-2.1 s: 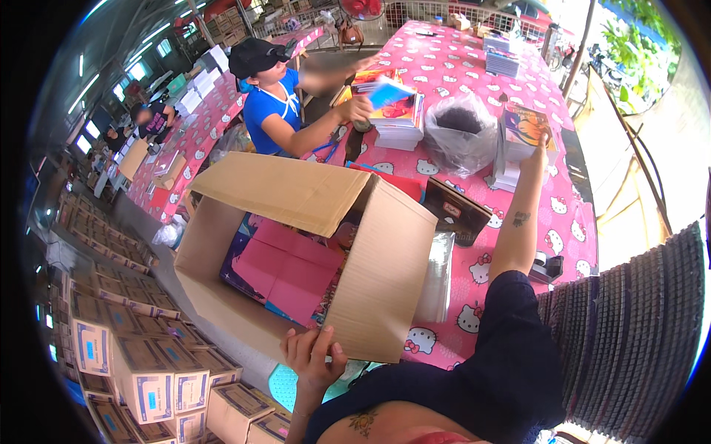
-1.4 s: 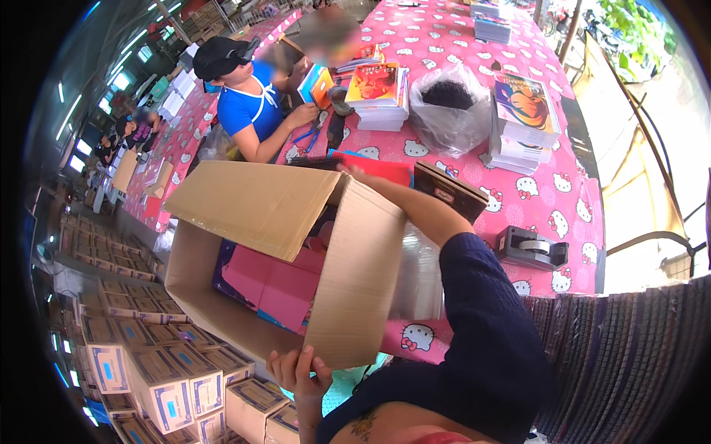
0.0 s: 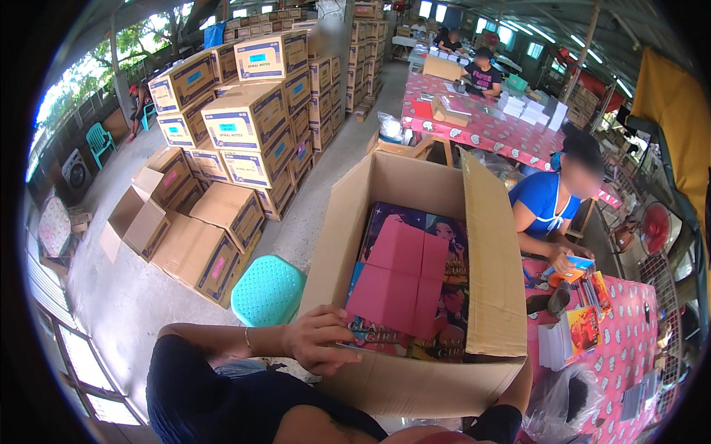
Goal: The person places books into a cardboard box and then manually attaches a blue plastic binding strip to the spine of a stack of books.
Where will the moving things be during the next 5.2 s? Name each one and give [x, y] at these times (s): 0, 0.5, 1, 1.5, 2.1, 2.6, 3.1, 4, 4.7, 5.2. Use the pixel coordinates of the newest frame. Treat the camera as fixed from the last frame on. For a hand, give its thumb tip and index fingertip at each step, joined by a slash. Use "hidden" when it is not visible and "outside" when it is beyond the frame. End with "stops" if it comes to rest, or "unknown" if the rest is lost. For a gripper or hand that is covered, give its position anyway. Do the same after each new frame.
open cardboard box: [413, 283] [415, 283] [411, 282] [412, 281] [423, 287] [425, 294] [428, 296] [426, 298] stops
bundle of black spiral coils: hidden hidden hidden hidden [535, 291] [553, 316] [540, 299] [561, 324] [553, 321] [572, 338]
left hand: [339, 357]/[357, 356] [347, 356]/[364, 354] [349, 360]/[367, 355] [347, 366]/[364, 355] [335, 351]/[349, 351] [339, 351]/[352, 348] [327, 345]/[341, 342] [333, 345]/[346, 340] stops
right hand: [494, 298]/[510, 286] [491, 289]/[505, 272] [498, 291]/[509, 271] [509, 299]/[520, 277] [521, 324]/[555, 301] [524, 348]/[563, 330] [532, 330]/[551, 306] [529, 352]/[570, 344] [519, 347]/[559, 342] [536, 354]/[576, 356]

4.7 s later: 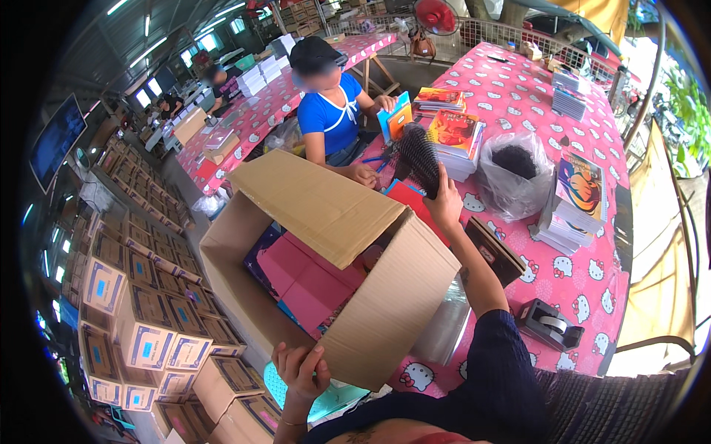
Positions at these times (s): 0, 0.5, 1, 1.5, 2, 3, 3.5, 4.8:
open cardboard box: [328, 266] [326, 270] [317, 276] [343, 267] stops
bundle of black spiral coils: [420, 159] [443, 149] [508, 181] outside outside [640, 354] [655, 332] [579, 315]
left hand: [319, 361]/[317, 350] [321, 360]/[319, 349] [332, 353]/[325, 337] outside outside [636, 352]/[632, 346] [650, 341]/[643, 325] [589, 315]/[582, 315]
right hand: [428, 199]/[443, 161] [439, 188]/[463, 152] [474, 219]/[497, 177] outside outside [619, 364]/[612, 363] [629, 299]/[623, 299] [591, 217]/[582, 220]

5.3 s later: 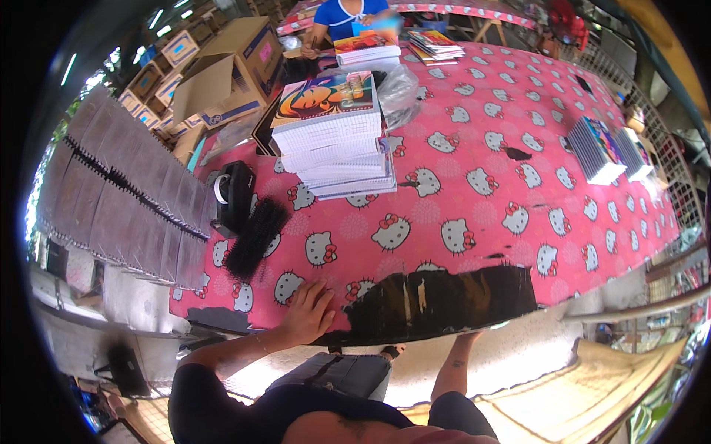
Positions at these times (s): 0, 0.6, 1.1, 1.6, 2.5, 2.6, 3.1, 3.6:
green plastic stool: hidden [426, 355] [409, 374] [401, 363] [420, 351] [420, 346] hidden hidden
left hand: [332, 315]/[331, 293] [341, 310]/[339, 290] [343, 312]/[339, 291] [339, 314]/[338, 292] [334, 309]/[328, 285] [335, 307]/[326, 283] [336, 303]/[324, 278] [289, 233]/[272, 212]
right hand: [495, 318]/[484, 303] [409, 373]/[399, 362] [427, 381]/[460, 385] [409, 351]/[428, 344] [412, 351]/[423, 343] [411, 348]/[421, 340] [409, 350]/[414, 343] [401, 367]/[395, 362]

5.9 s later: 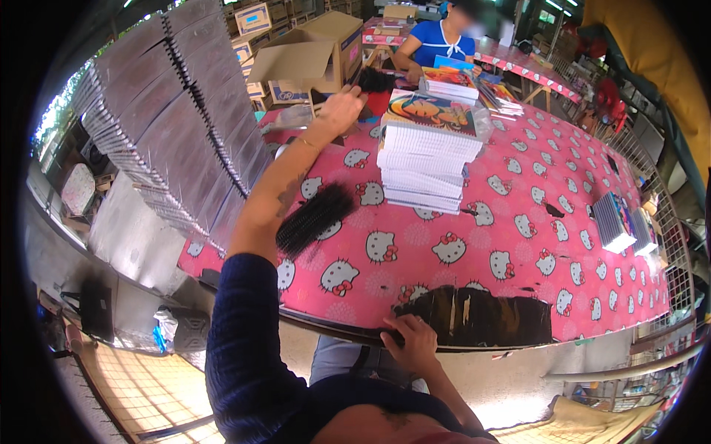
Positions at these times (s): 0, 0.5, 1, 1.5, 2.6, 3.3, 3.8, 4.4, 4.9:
bundle of black spiral coils: [315, 219] [315, 219] [315, 219] [315, 219] [315, 219] [315, 219] [315, 219] [304, 206] [306, 218]
dark wooden binding stand: [342, 120] [313, 84] [405, 263] [399, 275] [407, 285] [404, 319] stops
notebook with blue back cover: [431, 113] [431, 113] [431, 113] [431, 113] [431, 119] [471, 275] [458, 281] [412, 275] [429, 280]
left hand: [356, 106]/[358, 102] [314, 91]/[321, 80] [372, 249]/[379, 236] [347, 145]/[357, 154] [422, 148]/[423, 138] [452, 253]/[469, 243] [423, 271]/[442, 258] [315, 225]/[311, 198] [318, 237]/[315, 225]
right hand: [385, 335]/[389, 321] [388, 332]/[390, 321] [457, 283]/[475, 255] [476, 181]/[461, 181] [426, 288]/[425, 262] [476, 295]/[484, 282] [456, 300]/[464, 285] [435, 295]/[449, 279] [452, 299]/[465, 282]

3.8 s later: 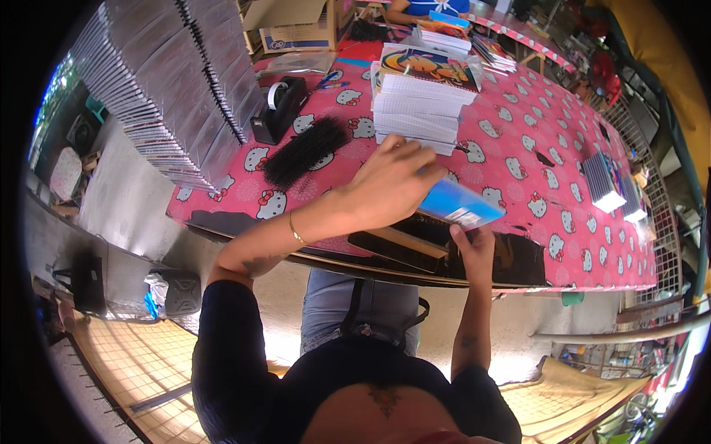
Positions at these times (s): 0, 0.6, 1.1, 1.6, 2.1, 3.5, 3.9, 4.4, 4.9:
notebook with blue back cover: [455, 202] [408, 202] [426, 207] [414, 201] [418, 201] [418, 208] stops
single black spiral coil: hidden hidden hidden [328, 195] [331, 182] [333, 193] [342, 188] [346, 187] [351, 187]
left hand: [421, 186]/[440, 172] [309, 160]/[306, 134] [312, 170]/[310, 158] [330, 184]/[331, 173] [346, 173]/[349, 176] [351, 201]/[350, 185] [355, 195]/[353, 185] [358, 194]/[356, 181] [359, 191]/[357, 181]
right hand: [452, 227]/[460, 214] [431, 224]/[445, 209] [448, 228]/[460, 213] [445, 215]/[467, 187] [378, 188]/[380, 167] [381, 191]/[382, 187] [377, 194]/[378, 187] stops

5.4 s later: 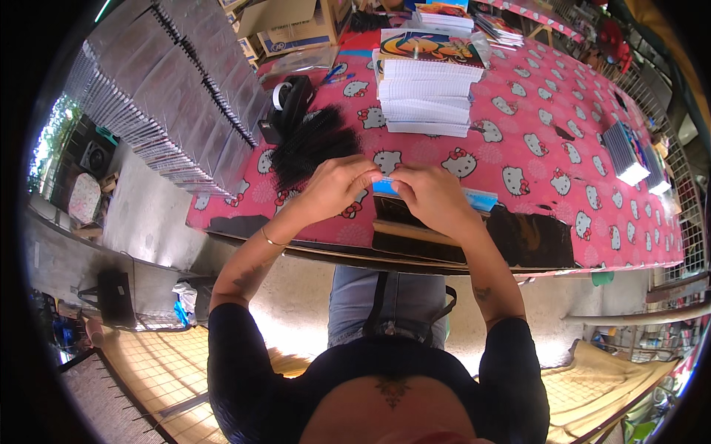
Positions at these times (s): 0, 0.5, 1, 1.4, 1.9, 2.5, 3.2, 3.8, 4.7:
notebook with blue back cover: [433, 193] [432, 195] [433, 191] [432, 192] [428, 192] [421, 196] [433, 195] [421, 197] [419, 187]
single black spiral coil: [372, 175] [376, 175] [380, 176] [379, 175] [384, 179] [383, 184] [419, 185] [420, 189] [419, 179]
left hand: [379, 178]/[377, 173] [383, 167]/[367, 176] [376, 182]/[372, 175] [372, 183]/[376, 171] [380, 192]/[381, 170] [406, 239]/[389, 194] [423, 218]/[418, 165] [429, 249]/[436, 205] [473, 217]/[477, 160]
right hand: [396, 186]/[393, 179] [403, 185]/[398, 181] [403, 185]/[401, 176] [386, 181]/[387, 174] [412, 188]/[413, 183] [426, 199]/[423, 186] [428, 201]/[428, 184] [449, 207]/[467, 176] [460, 205]/[459, 196]

